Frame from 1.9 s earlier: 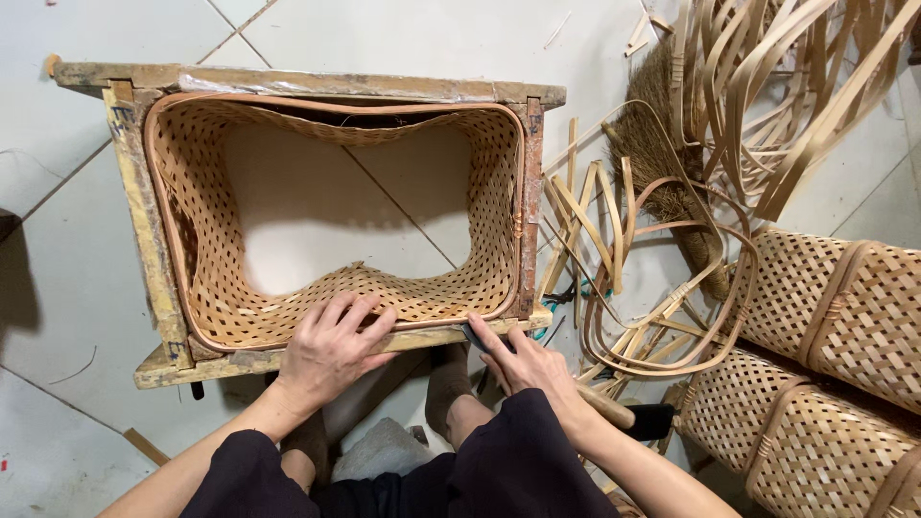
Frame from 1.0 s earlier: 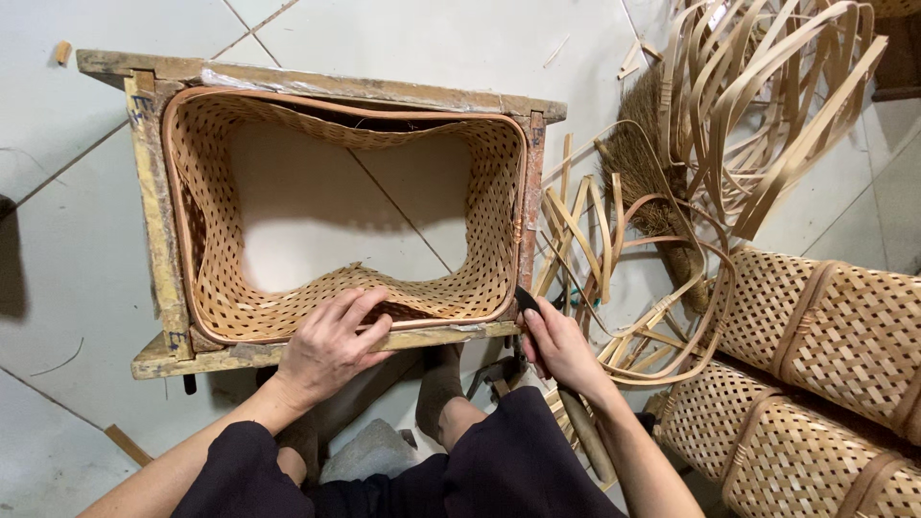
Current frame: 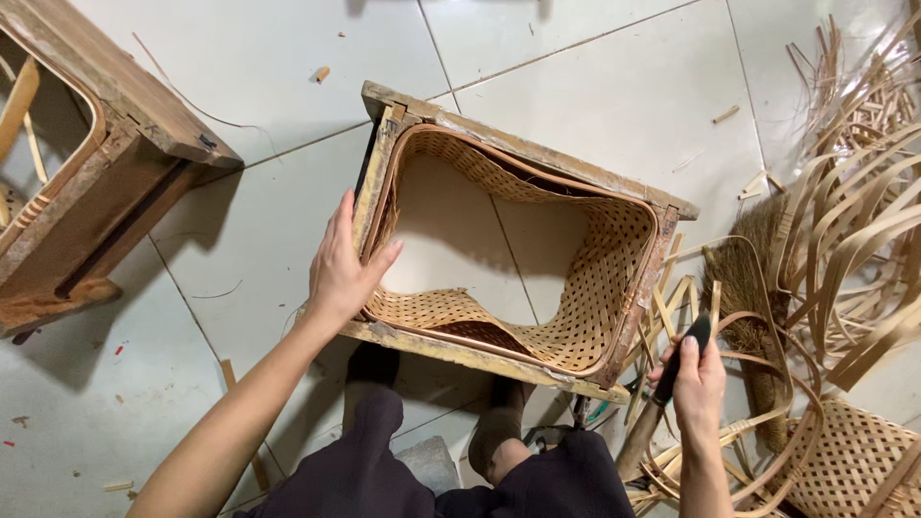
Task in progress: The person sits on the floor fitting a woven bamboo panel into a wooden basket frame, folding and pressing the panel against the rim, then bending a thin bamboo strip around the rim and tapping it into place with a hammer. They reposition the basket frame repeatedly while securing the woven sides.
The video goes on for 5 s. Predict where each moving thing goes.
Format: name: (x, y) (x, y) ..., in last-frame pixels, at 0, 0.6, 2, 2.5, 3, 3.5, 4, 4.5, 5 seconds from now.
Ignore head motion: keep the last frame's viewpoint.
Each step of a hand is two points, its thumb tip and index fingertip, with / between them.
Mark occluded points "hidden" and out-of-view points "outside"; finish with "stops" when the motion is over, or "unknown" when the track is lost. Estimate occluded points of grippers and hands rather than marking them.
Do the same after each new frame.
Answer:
wooden basket frame: (507, 245) (491, 263) stops
woven bamboo basket panel: (507, 248) (508, 253) (499, 263) (493, 265) (492, 265) (468, 278) (483, 267) stops
black-bladed knife with wooden handle: (662, 391) hidden hidden hidden hidden hidden (595, 374) hidden hidden
thin bamboo strip hoop: (698, 345) (698, 345) (698, 345) (698, 345) (698, 345) (698, 345) (706, 362) (891, 402) (564, 251)
left hand: (401, 247)/(344, 188) (419, 254)/(385, 188) (538, 225)/(544, 152) (526, 207)/(519, 169) (528, 167)/(515, 173) (515, 169)/(502, 176) (517, 233)/(530, 185) (607, 428)/(672, 398) (514, 346)/(534, 340)
right hand: (684, 343)/(670, 344) (623, 365)/(625, 365) (551, 203)/(555, 193) (539, 198)/(544, 185) (486, 250)/(488, 247) (488, 215)/(489, 218) (632, 321)/(639, 314) (751, 452)/(787, 456) (822, 308)/(848, 257)

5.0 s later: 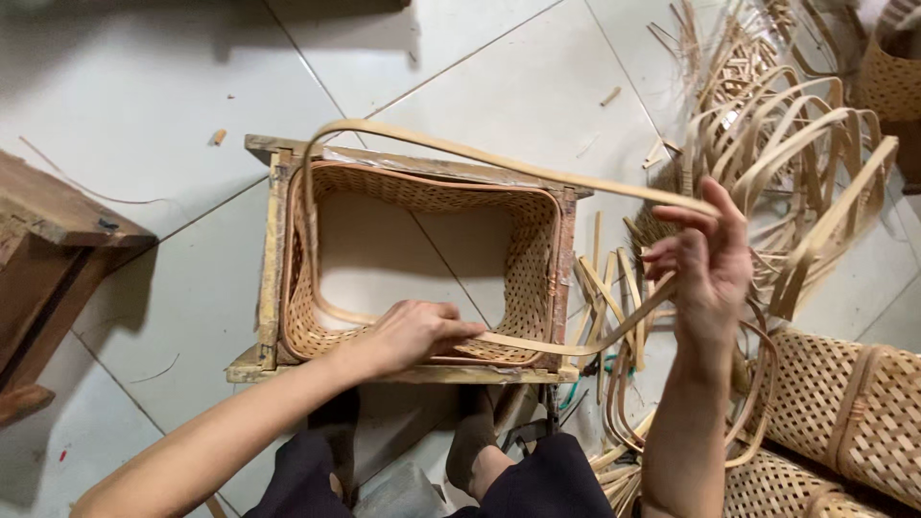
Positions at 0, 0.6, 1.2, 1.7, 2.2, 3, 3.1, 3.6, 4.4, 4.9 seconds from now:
thin bamboo strip hoop: (489, 237) (439, 259) (425, 257) (421, 257) (424, 256) (418, 261) (416, 264) (412, 263) (415, 254) (418, 262)
left hand: (468, 336)/(486, 326) (449, 338)/(454, 336) (422, 338)/(424, 331) (421, 328)/(421, 321) (404, 222)/(411, 203) (408, 235)/(410, 236) (408, 233)/(408, 236) (404, 223)/(405, 230) (331, 326)/(327, 311) (376, 353)/(402, 351)
right hand: (695, 230)/(707, 185) (504, 202)/(508, 196) (501, 189)/(512, 176) (547, 231)/(540, 210) (548, 273)/(528, 241) (509, 301)/(506, 258) (511, 307)/(503, 260) (465, 324)/(459, 314) (419, 304)/(417, 299) (440, 347)/(422, 343)

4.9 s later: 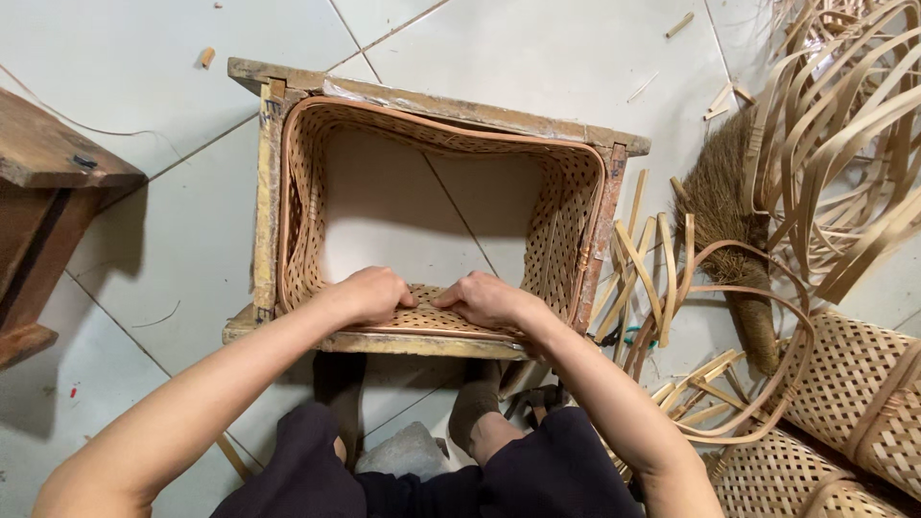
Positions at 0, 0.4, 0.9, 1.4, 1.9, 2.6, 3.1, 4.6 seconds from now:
woven bamboo basket panel: (439, 220) (435, 224) (433, 224) (432, 226) (432, 225) (410, 237) (388, 239) (409, 235)
thin bamboo strip hoop: (435, 216) (426, 233) stops
left hand: (386, 307)/(414, 306) (440, 184)/(447, 176) (438, 127)/(440, 122) (434, 128)/(437, 125) (429, 132)/(432, 126) (409, 347)/(409, 330) (385, 350)/(398, 336) (407, 344)/(412, 327)
right hand: (453, 306)/(434, 300) (472, 210)/(464, 201) (473, 141)/(471, 130) (465, 141)/(477, 129) (463, 142)/(474, 131) (433, 350)/(429, 331) (415, 358)/(416, 343) (470, 299)/(456, 280)

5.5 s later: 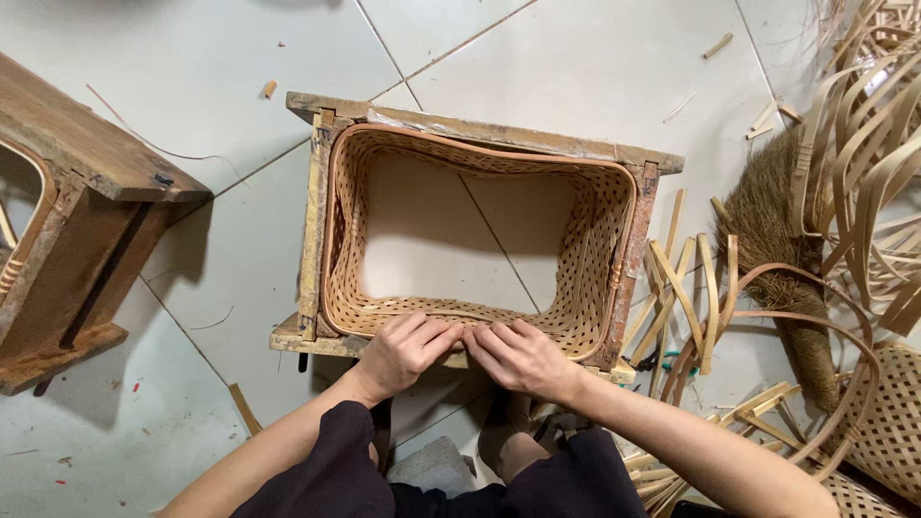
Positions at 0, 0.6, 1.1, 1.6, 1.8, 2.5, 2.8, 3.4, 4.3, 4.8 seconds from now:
woven bamboo basket panel: (478, 240) (405, 260) (400, 247) (396, 237) (405, 236) (461, 251) stops
thin bamboo strip hoop: hidden hidden hidden outside outside (820, 182) (507, 105) outside stops
thin bamboo strip hoop: hidden hidden hidden hidden hidden hidden hidden outside (471, 249) (463, 231)
left hand: (449, 345)/(456, 326) (408, 384)/(434, 351) unknown
right hand: (485, 354)/(469, 329) (728, 277)/(722, 265) (906, 294)/(919, 288) outside outside (541, 289)/(569, 243) (645, 294)/(683, 253) (615, 369)/(597, 352) (434, 336)/(406, 309) (427, 335)/(408, 315)

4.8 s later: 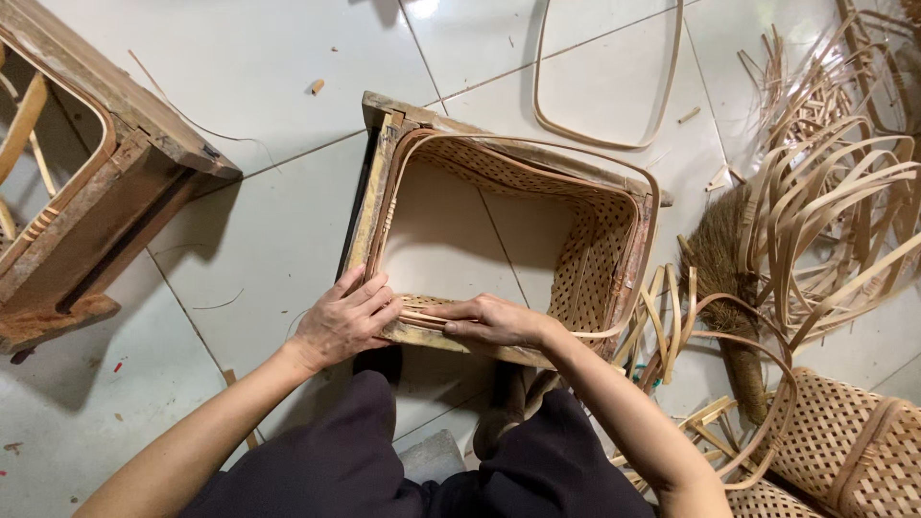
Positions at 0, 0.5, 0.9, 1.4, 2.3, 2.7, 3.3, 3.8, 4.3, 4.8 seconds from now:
thin bamboo strip hoop: (518, 233) (515, 238) (516, 247) (517, 217) (512, 242) (506, 249) (503, 256) (505, 256) (510, 253) (513, 250)
left hand: (391, 345)/(395, 298) (391, 345)/(388, 309) (391, 356)/(386, 317) (396, 363)/(384, 328) (402, 364)/(385, 327) (395, 361)/(381, 322) (395, 358)/(373, 320) (397, 359)/(381, 320) stops
right hand: (446, 330)/(425, 312) (444, 329)/(424, 306) (648, 238)/(657, 247) (642, 192)/(640, 206) (605, 286)/(628, 266) (579, 377)/(579, 336) (568, 387)/(569, 355) (557, 385)/(562, 353) (494, 355)/(490, 345) (472, 355)/(472, 347)

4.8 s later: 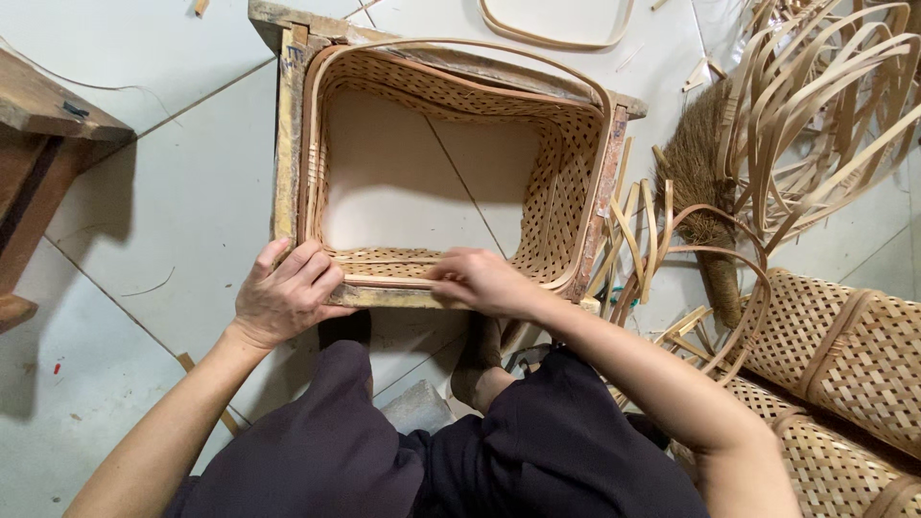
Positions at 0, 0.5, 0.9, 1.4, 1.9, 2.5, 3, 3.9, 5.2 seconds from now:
thin bamboo strip hoop: (458, 164) (460, 162) (454, 160) (459, 156) (463, 158) (449, 180) (443, 191) (429, 184) (429, 177)
left hand: (362, 304)/(330, 271) (364, 301)/(332, 269) (359, 301)/(334, 266) (364, 290)/(338, 250) (371, 293)/(349, 255) (349, 286)/(336, 263) (441, 163)/(445, 116) (487, 78)/(498, 69) (483, 87)/(485, 93)
right hand: (436, 290)/(436, 281) (424, 287)/(426, 274) (551, 291)/(547, 267) (550, 286)/(545, 268) (549, 286)/(552, 263) (562, 166)/(552, 128) (485, 98)/(486, 79) (582, 211)/(600, 196) (535, 303)/(540, 292)

